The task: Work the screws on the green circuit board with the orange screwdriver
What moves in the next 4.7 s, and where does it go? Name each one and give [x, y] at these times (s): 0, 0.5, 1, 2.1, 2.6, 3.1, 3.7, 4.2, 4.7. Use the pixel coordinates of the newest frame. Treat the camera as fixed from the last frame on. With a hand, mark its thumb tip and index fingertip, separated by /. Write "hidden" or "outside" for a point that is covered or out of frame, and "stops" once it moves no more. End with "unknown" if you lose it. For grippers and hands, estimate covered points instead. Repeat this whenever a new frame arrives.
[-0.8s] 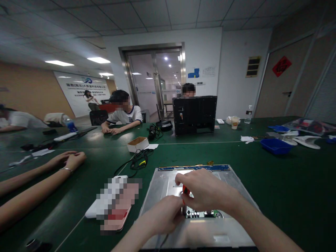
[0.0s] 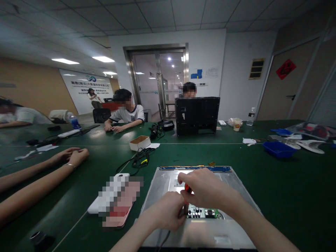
right hand: [185, 192]/[180, 187] [180, 197]/[179, 187] [184, 197]/[179, 187] [187, 199]/[178, 189] [186, 199]/[179, 189] [186, 200]/[179, 189] [184, 201]/[179, 190] [183, 199]/[180, 187] [180, 200]/[180, 187]

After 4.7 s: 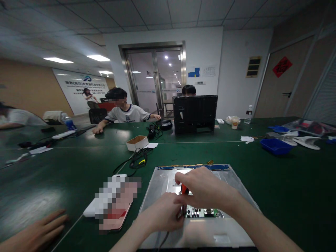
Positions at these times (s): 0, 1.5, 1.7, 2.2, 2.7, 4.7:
right hand: [179, 200]/[178, 187] [183, 196]/[178, 186] [184, 197]/[178, 185] [184, 197]/[180, 189] [183, 194]/[181, 190] [186, 197]/[178, 189]

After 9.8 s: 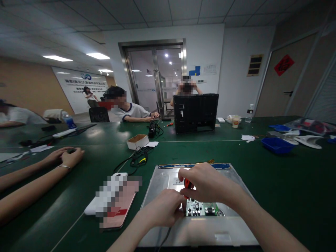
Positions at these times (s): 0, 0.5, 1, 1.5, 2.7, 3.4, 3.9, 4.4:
right hand: [182, 194]/[182, 183] [181, 195]/[181, 185] [181, 196]/[180, 187] [186, 195]/[179, 188] [187, 199]/[177, 192] [184, 196]/[178, 191] [182, 195]/[177, 187] [181, 196]/[178, 186]

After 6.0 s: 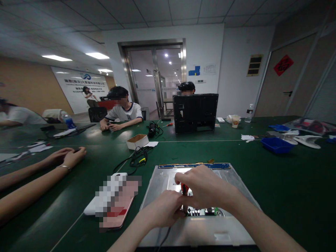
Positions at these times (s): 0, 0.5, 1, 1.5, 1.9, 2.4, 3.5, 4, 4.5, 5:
orange screwdriver: [185, 191] [184, 190] [192, 179] [205, 165] [213, 158] [222, 168] [221, 170] [223, 169] [227, 162] [215, 164]
left hand: [180, 214]/[183, 216] [179, 215]/[184, 216] [176, 198]/[178, 196] [179, 181]/[179, 182] [182, 179]/[180, 182] [203, 183]/[210, 183] [208, 190]/[211, 191] [209, 191]/[211, 192] [211, 193]/[212, 192] [208, 192]/[210, 193]
right hand: [181, 200]/[181, 189] [181, 196]/[178, 188] [188, 182]/[188, 175] [200, 163]/[204, 160] [211, 155]/[214, 155] [226, 161]/[226, 166] [226, 162]/[226, 168] [227, 162]/[227, 167] [228, 149]/[230, 154] [210, 161]/[213, 158]

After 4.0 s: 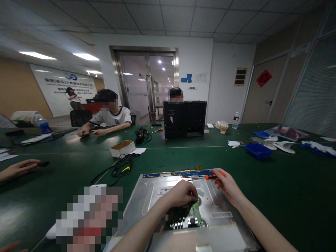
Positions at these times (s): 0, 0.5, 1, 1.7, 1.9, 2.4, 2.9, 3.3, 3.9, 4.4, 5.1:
orange screwdriver: [209, 177] [212, 170] [201, 173] [200, 176] [198, 178] [197, 179] [197, 180] stops
right hand: [213, 169]/[213, 174] [213, 157]/[216, 161] [195, 170]/[199, 166] [195, 177]/[198, 172] [194, 178]/[195, 173] [192, 179]/[194, 174] [196, 179]/[194, 176] [193, 180]/[197, 175] [194, 181]/[196, 176] stops

